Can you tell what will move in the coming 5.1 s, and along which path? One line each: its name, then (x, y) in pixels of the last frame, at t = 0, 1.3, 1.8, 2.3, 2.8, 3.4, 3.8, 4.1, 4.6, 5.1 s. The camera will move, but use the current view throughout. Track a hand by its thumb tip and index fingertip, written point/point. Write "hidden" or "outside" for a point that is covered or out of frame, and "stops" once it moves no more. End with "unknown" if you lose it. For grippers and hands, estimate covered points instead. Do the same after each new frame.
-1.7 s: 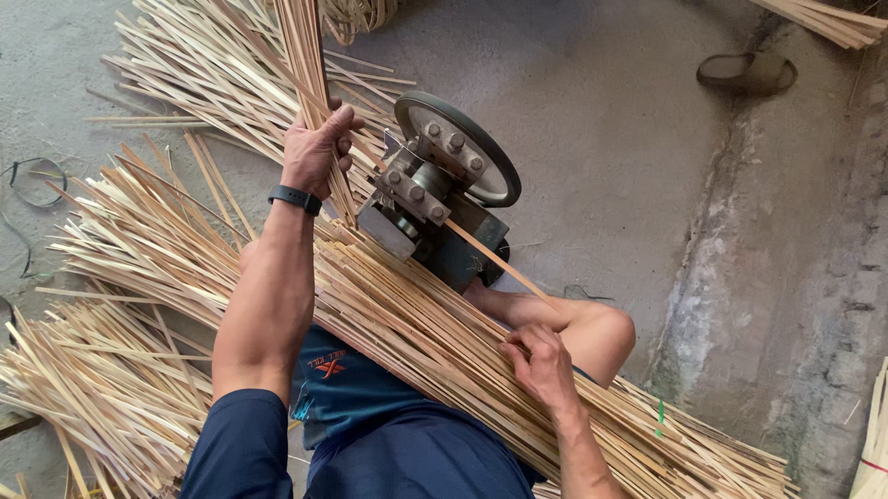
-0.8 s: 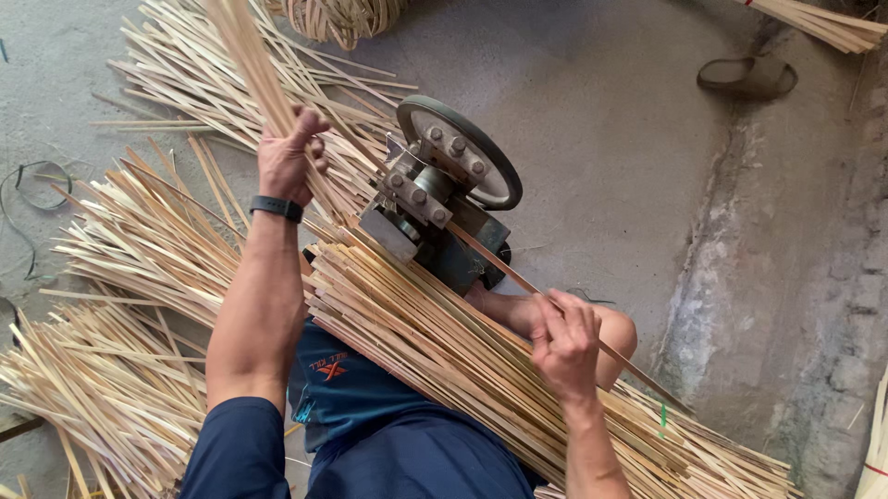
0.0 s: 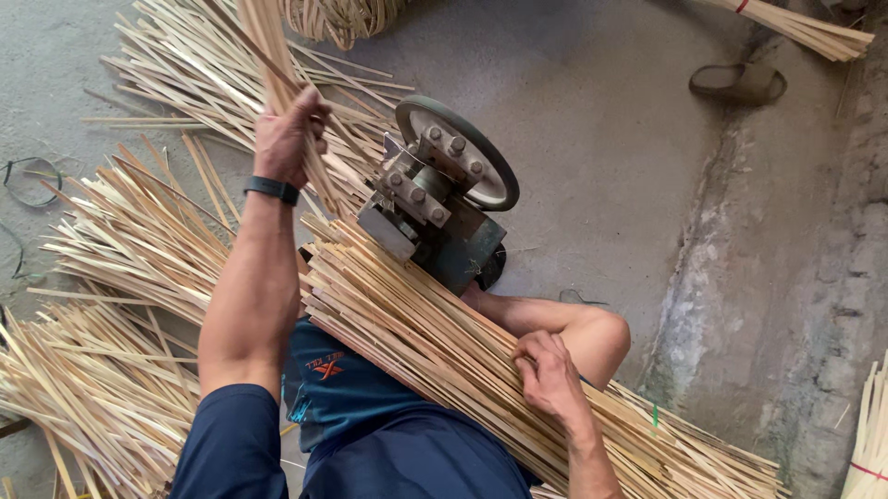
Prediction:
small bunch of bamboo strips: (282, 86) (295, 93) (307, 87) (281, 83) (282, 86) (297, 84) (244, 85) (262, 84) (298, 87) (255, 85)
thin pale bamboo strip: hidden (610, 345) (455, 230) hidden hidden hidden hidden hidden hidden hidden
thin pale bamboo strip: hidden hidden hidden (611, 355) (531, 285) (260, 55) hidden hidden hidden hidden
thin pale bamboo strip: hidden hidden hidden hidden hidden (569, 359) (623, 359) (589, 336) (352, 145) hidden
left hand: (311, 90)/(306, 85) (340, 123)/(322, 109) (347, 119)/(333, 108) (307, 90)/(307, 92) (328, 114)/(316, 106) (334, 110)/(325, 101) (276, 86)/(276, 93) (313, 116)/(293, 102) (341, 119)/(324, 110) (287, 90)/(285, 87)
right hand: (519, 360)/(517, 353) (617, 349)/(615, 345) (512, 346)/(520, 334) (601, 360)/(605, 346) (534, 321)/(541, 302) (546, 353)/(542, 343) (635, 360)/(636, 355) (591, 337)/(593, 327) (516, 339)/(519, 333) (631, 360)/(632, 353)

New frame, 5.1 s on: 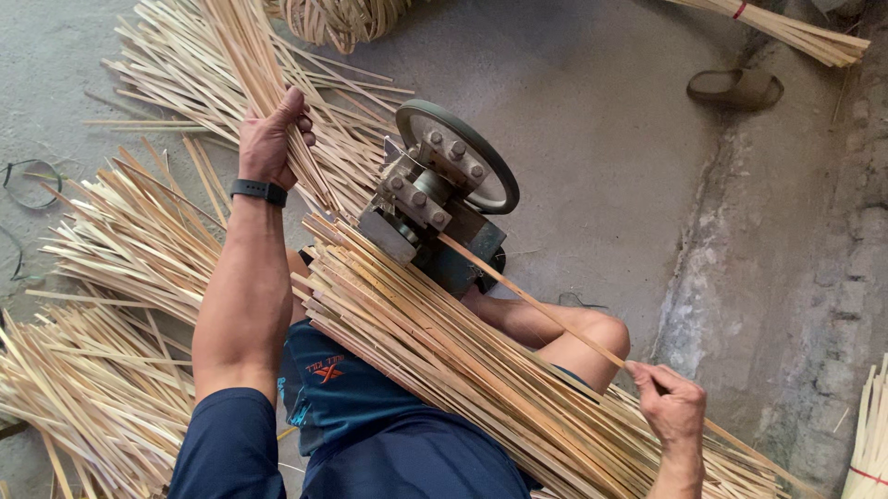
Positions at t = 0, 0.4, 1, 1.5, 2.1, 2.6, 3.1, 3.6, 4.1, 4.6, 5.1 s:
small bunch of bamboo strips: (264, 86) (245, 89) (292, 90) (244, 88) (303, 93) (308, 92) (261, 92) (274, 98) (312, 98) (307, 95) (269, 92)
thin pale bamboo strip: (622, 365) (597, 345) (312, 101) hidden hidden hidden hidden hidden hidden hidden hidden
thin brown bamboo strip: hidden hidden hidden (619, 366) (503, 272) (291, 81) hidden hidden hidden hidden hidden
thin pale bamboo strip: hidden hidden hidden hidden hidden hidden (555, 373) (627, 355) (454, 229) hidden hidden
thin pale bamboo strip: hidden hidden hidden hidden hidden hidden hidden hidden hidden (584, 362) (588, 342)
left hand: (295, 91)/(293, 88) (274, 94)/(272, 97) (335, 112)/(323, 106) (272, 94)/(273, 96) (343, 127)/(325, 112) (345, 120)/(331, 105) (285, 92)/(282, 96) (318, 125)/(303, 114) (347, 127)/(330, 110) (335, 118)/(324, 105) (310, 110)/(298, 104)
right hand: (632, 364)/(633, 358) (589, 341)/(590, 334) (523, 352)/(525, 344) (628, 378)/(628, 367) (568, 342)/(574, 330) (520, 360)/(523, 354) (533, 361)/(532, 352) (632, 362)/(637, 352) (520, 343)/(523, 331) (572, 363)/(570, 350) (595, 349)/(601, 337)

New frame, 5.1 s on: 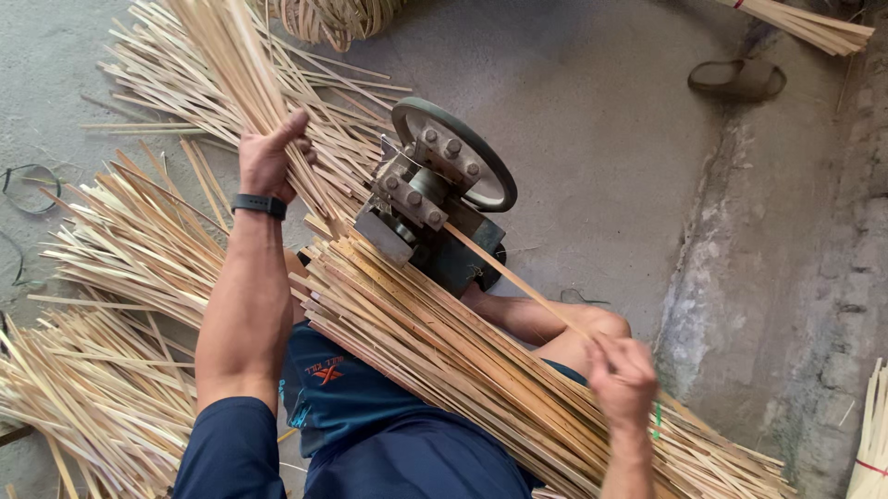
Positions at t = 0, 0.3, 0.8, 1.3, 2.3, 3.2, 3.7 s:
small bunch of bamboo strips: (258, 94) (294, 95) (286, 93) (244, 93) (282, 92) (293, 98) (290, 102)
thin pale bamboo strip: (586, 337) (447, 226) hidden hidden hidden hidden hidden
thin pale bamboo strip: hidden hidden (570, 378) (615, 359) (244, 62) hidden hidden
thin pale bamboo strip: hidden hidden hidden hidden (577, 376) (498, 273) hidden
left hand: (300, 111)/(288, 106) (339, 126)/(325, 115) (331, 117)/(317, 109) (292, 114)/(283, 111) (318, 109)/(314, 106) (337, 133)/(317, 117) (333, 136)/(322, 129)
right hand: (592, 343)/(598, 332) (520, 341)/(523, 330) (556, 370)/(559, 361) (623, 365)/(625, 359) (565, 372)/(567, 357) (570, 352)/(580, 332) (506, 345)/(511, 327)

